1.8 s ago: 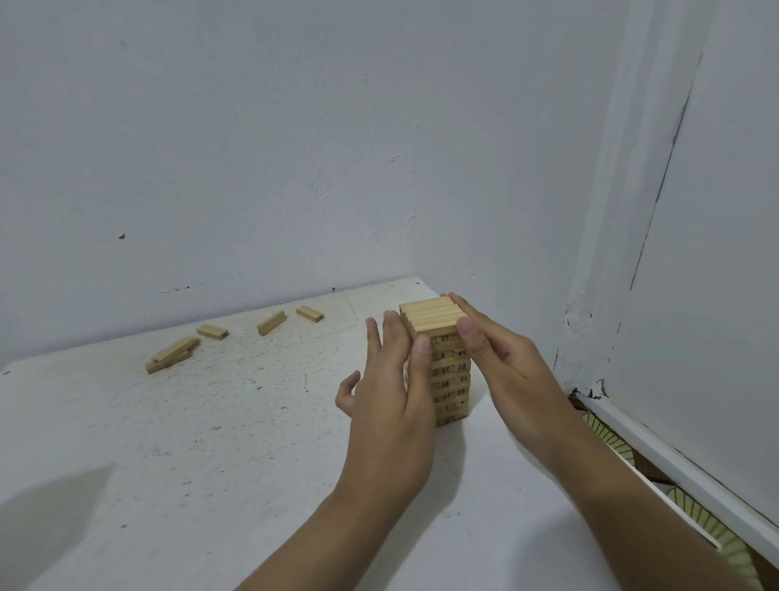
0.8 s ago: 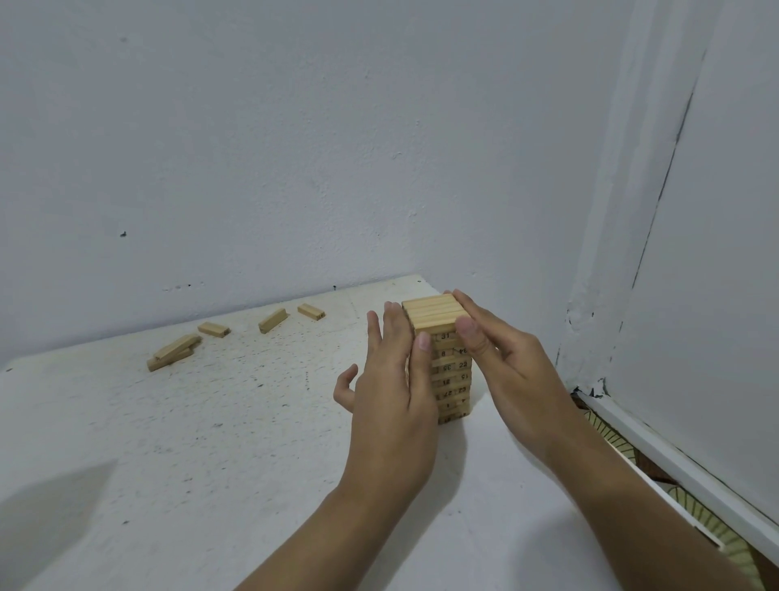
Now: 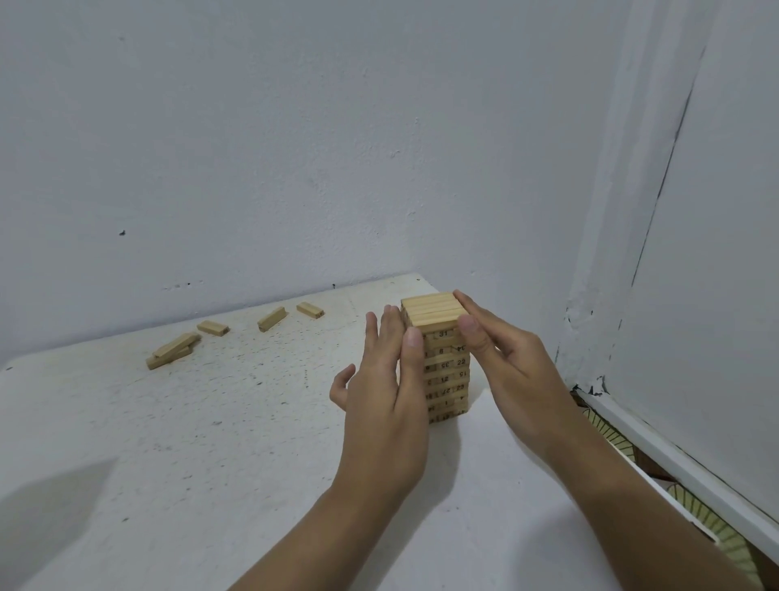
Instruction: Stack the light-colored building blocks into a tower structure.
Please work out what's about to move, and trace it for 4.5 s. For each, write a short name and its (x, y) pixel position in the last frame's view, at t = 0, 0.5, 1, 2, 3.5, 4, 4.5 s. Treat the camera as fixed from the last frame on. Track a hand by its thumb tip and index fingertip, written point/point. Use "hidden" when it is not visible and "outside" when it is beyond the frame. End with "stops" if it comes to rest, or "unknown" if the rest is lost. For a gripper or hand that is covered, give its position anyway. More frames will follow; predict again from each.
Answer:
left hand: (416, 330)/(410, 293) (404, 334)/(404, 298) (428, 381)/(414, 322) (434, 393)/(420, 324) (426, 387)/(414, 304) (420, 378)/(413, 300) (350, 367)/(363, 360)
right hand: (462, 321)/(445, 293) (495, 311)/(455, 294) (497, 322)/(448, 316) (498, 328)/(459, 323) (494, 317)/(455, 294) (494, 321)/(455, 291) (489, 337)/(495, 350)

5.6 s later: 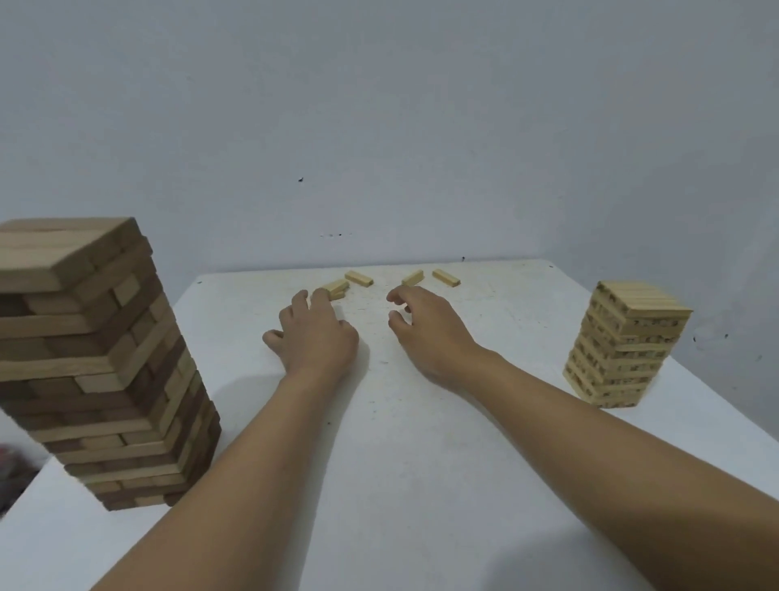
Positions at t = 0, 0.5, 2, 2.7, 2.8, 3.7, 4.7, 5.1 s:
light wooden block: (332, 296) (327, 296) (374, 400) (369, 423) (368, 424) (375, 428) (592, 284) (641, 276)
light wooden block: (332, 286) (332, 285) (385, 384) (384, 419) (383, 422) (392, 426) (612, 285) (660, 278)
light wooden block: (359, 279) (357, 278) (402, 400) (404, 418) (405, 418) (409, 423) (632, 285) (678, 279)
left hand: (328, 322)/(322, 292) (336, 312)/(335, 291) (389, 415)/(395, 393) (386, 442)/(391, 428) (387, 443)/(390, 415) (394, 458)/(380, 391) (635, 316)/(621, 220) (694, 297)/(655, 212)
right hand: (396, 309)/(389, 297) (378, 299)/(361, 270) (409, 404)/(394, 407) (395, 444)/(394, 411) (396, 445)/(394, 408) (404, 456)/(397, 390) (645, 313)/(639, 257) (685, 289)/(670, 246)

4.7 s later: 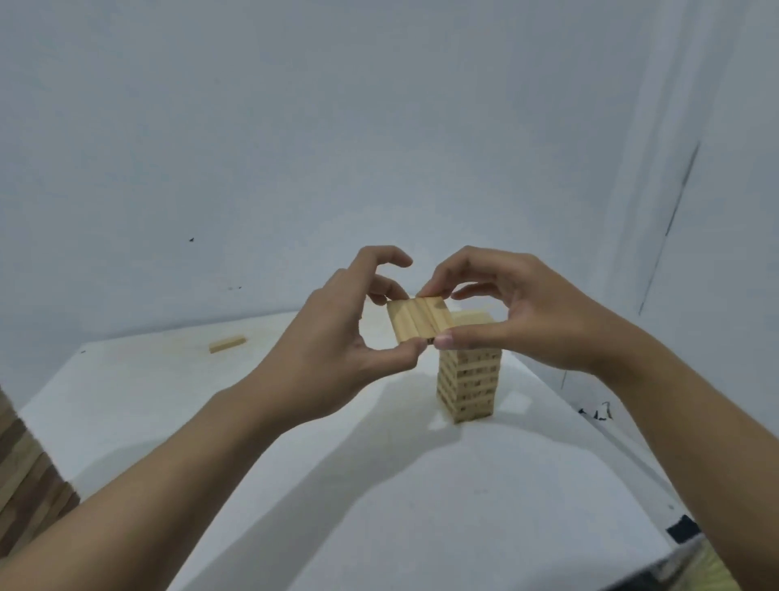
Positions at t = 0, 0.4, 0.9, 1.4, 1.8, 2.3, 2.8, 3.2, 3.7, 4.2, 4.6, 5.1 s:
light wooden block: (403, 322) (458, 308) (454, 319) stops
light wooden block: (420, 320) (473, 308) (468, 317) stops
light wooden block: (438, 318) (488, 307) (482, 317) stops
light wooden block: (228, 344) (228, 344) (228, 344) (228, 344) (228, 344) (228, 344) (227, 342) (234, 341) (255, 346) (274, 417) (271, 461) (266, 458)
light wooden block: (310, 325) (310, 325) (310, 325) (310, 325) (310, 325) (310, 325) (310, 325) (309, 323) (314, 336) (288, 421) (285, 456) (283, 453)
light wooden block: (342, 318) (342, 318) (342, 318) (342, 318) (342, 318) (342, 318) (342, 318) (341, 316) (344, 329) (333, 359) (321, 390) (300, 447)
left hand: (427, 346)/(409, 272) (486, 323)/(457, 258) (474, 330)/(457, 279) (484, 343)/(458, 280) (447, 312)/(434, 289) (301, 364)/(297, 348) (253, 353)/(242, 336) (258, 352)/(245, 334) (247, 369)/(267, 343) (264, 419)/(280, 427) (257, 484)/(281, 457) (280, 483)/(278, 426)
right hand: (440, 341)/(433, 297) (485, 316)/(477, 282) (481, 325)/(469, 290) (495, 327)/(487, 297) (486, 291)/(476, 297) (337, 353)/(332, 352) (318, 336)/(316, 316) (303, 332)/(304, 321) (310, 347)/(302, 336) (296, 428)/(290, 418) (298, 469)/(291, 447) (317, 445)/(298, 423)

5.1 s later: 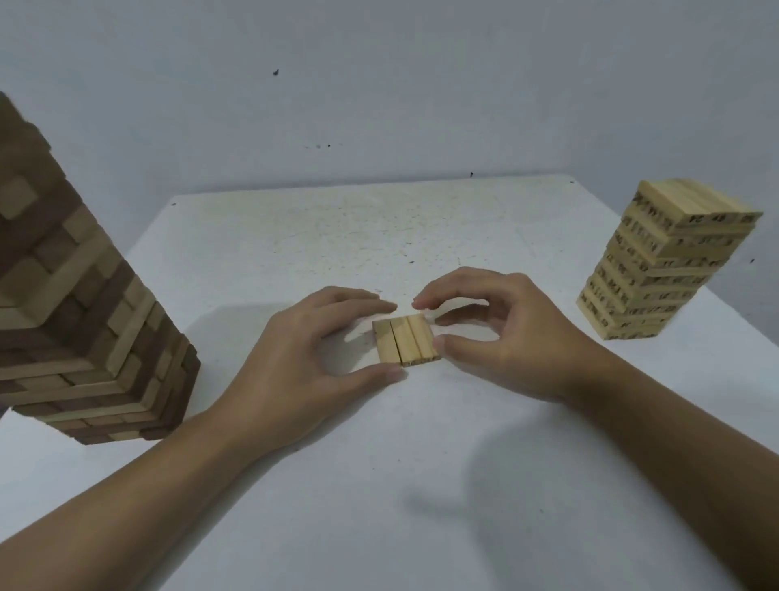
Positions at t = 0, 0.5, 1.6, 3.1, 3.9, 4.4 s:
light wooden block: (386, 342) (386, 344) (396, 352) (398, 359) (403, 363) (584, 185)
light wooden block: (405, 341) (405, 341) (390, 336) (395, 343) (400, 348) (590, 154)
light wooden block: (424, 338) (424, 337) (385, 322) (392, 328) (396, 333) (586, 129)
left hand: (403, 372)/(397, 309) (405, 373)/(393, 293) (385, 364)/(398, 335) (390, 374)/(402, 333) (393, 374)/(388, 300) (577, 195)/(557, 71)
right hand: (438, 337)/(419, 309) (456, 322)/(416, 297) (425, 357)/(402, 301) (421, 362)/(403, 305) (429, 369)/(415, 334) (624, 206)/(621, 162)

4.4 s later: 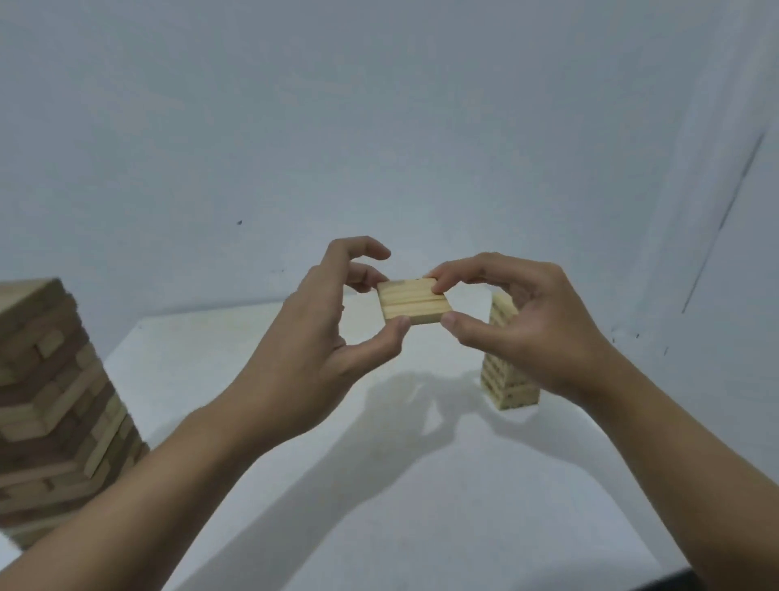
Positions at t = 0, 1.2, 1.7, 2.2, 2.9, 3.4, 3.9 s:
light wooden block: (416, 313) (528, 307) stops
light wooden block: (413, 299) (526, 295) stops
light wooden block: (408, 286) (521, 287) stops
left hand: (408, 321)/(388, 260) (529, 311)/(514, 269) (528, 306)/(484, 262) (521, 316)/(506, 285) (535, 320)/(531, 279) (517, 413)/(470, 335) (518, 405)/(478, 323)
right hand: (447, 322)/(440, 297) (544, 308)/(542, 295) (572, 289)/(542, 280) (554, 306)/(523, 285) (564, 306)/(535, 282) (539, 417)/(529, 336) (522, 405)/(509, 340)

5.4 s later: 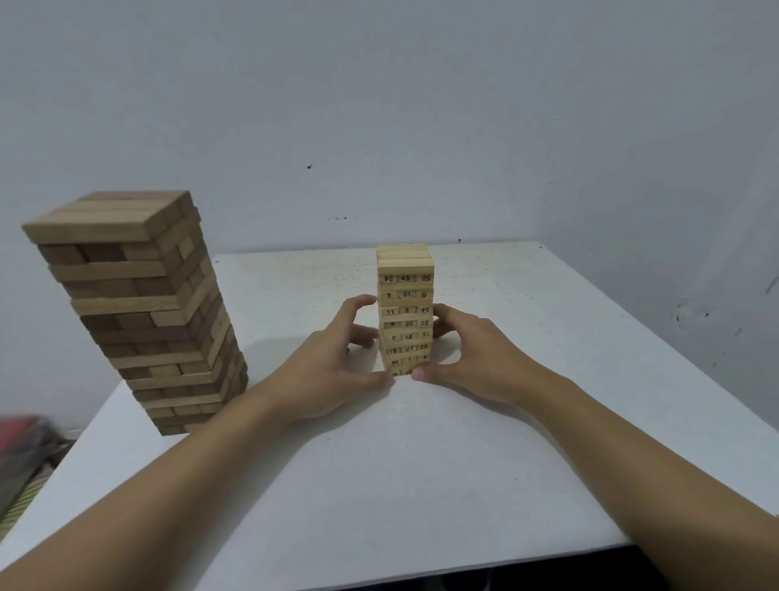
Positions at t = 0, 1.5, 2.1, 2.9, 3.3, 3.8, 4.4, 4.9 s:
left hand: (395, 374)/(379, 296) (389, 343)/(415, 272) (383, 332)/(412, 258) (383, 336)/(429, 261) (374, 344)/(407, 269) (385, 339)/(432, 272) (386, 347)/(436, 283) (385, 377)/(429, 315)
right hand: (411, 371)/(410, 310) (443, 268)/(389, 281) (444, 250)/(398, 255) (440, 252)/(393, 260) (446, 262)/(395, 274) (447, 266)/(388, 280) (449, 274)/(386, 285) (453, 286)/(385, 314)

